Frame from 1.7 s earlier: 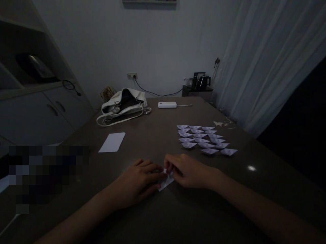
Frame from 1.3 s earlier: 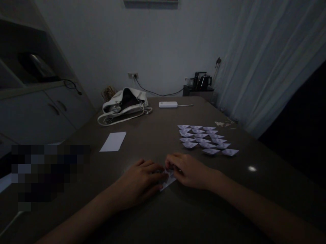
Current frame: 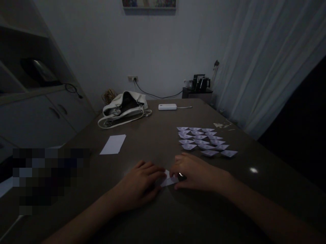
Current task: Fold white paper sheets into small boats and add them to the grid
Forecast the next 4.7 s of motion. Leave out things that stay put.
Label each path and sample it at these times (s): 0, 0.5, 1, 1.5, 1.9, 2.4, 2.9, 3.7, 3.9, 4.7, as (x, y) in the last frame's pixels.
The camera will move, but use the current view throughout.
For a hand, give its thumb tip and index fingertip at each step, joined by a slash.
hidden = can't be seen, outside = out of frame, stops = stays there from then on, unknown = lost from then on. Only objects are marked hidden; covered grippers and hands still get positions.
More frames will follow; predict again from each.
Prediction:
left hand: (159, 188)/(168, 179) (160, 186)/(166, 177) (160, 188)/(166, 177) (161, 184)/(168, 177) (160, 187)/(167, 177) (160, 187)/(166, 178) (160, 187)/(166, 178) (159, 187)/(166, 178) (160, 188)/(165, 178) (161, 178)/(165, 176)
right hand: (177, 189)/(173, 179) (176, 183)/(173, 180) (175, 185)/(173, 180) (174, 185)/(173, 180) (178, 184)/(173, 180) (179, 181)/(173, 180) (180, 181)/(173, 181) (175, 180)/(173, 179) (174, 178)/(173, 179) (169, 176)/(170, 176)

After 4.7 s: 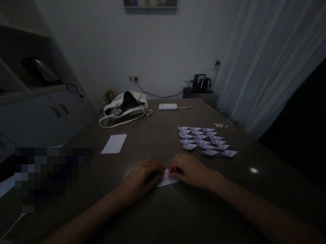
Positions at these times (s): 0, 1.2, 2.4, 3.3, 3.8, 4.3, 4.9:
partly folded white paper sheet: (167, 178) (167, 178) (164, 178) (166, 178) (164, 177) (163, 160) (164, 166)
left hand: (162, 177)/(166, 176) (157, 182)/(168, 182) (146, 182)/(156, 187) (149, 182)/(156, 184) (159, 179)/(156, 175) (160, 160)/(159, 158) (157, 171)/(160, 171)
right hand: (170, 175)/(170, 175) (180, 176)/(169, 178) (162, 178)/(172, 177) (173, 172)/(170, 168) (170, 176)/(168, 170) (165, 160)/(166, 162) (168, 169)/(168, 170)

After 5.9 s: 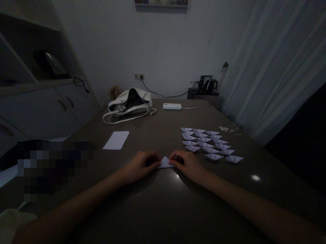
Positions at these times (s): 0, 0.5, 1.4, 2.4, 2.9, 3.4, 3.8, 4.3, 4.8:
left hand: (161, 164)/(161, 165) (160, 163)/(162, 162) (160, 163)/(160, 164) (156, 167)/(163, 169) (150, 166)/(155, 170) (148, 166)/(153, 170) (156, 168)/(165, 167) (153, 165)/(152, 170) (162, 167)/(164, 164)
right hand: (169, 162)/(169, 163) (168, 162)/(169, 163) (169, 162)/(170, 163) (172, 165)/(169, 169) (180, 163)/(177, 169) (182, 163)/(179, 169) (179, 165)/(176, 169) stops

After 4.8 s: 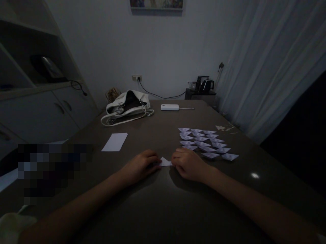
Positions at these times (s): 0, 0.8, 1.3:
right hand: (177, 165)/(176, 168) (165, 163)/(169, 153) (164, 166)/(167, 154)

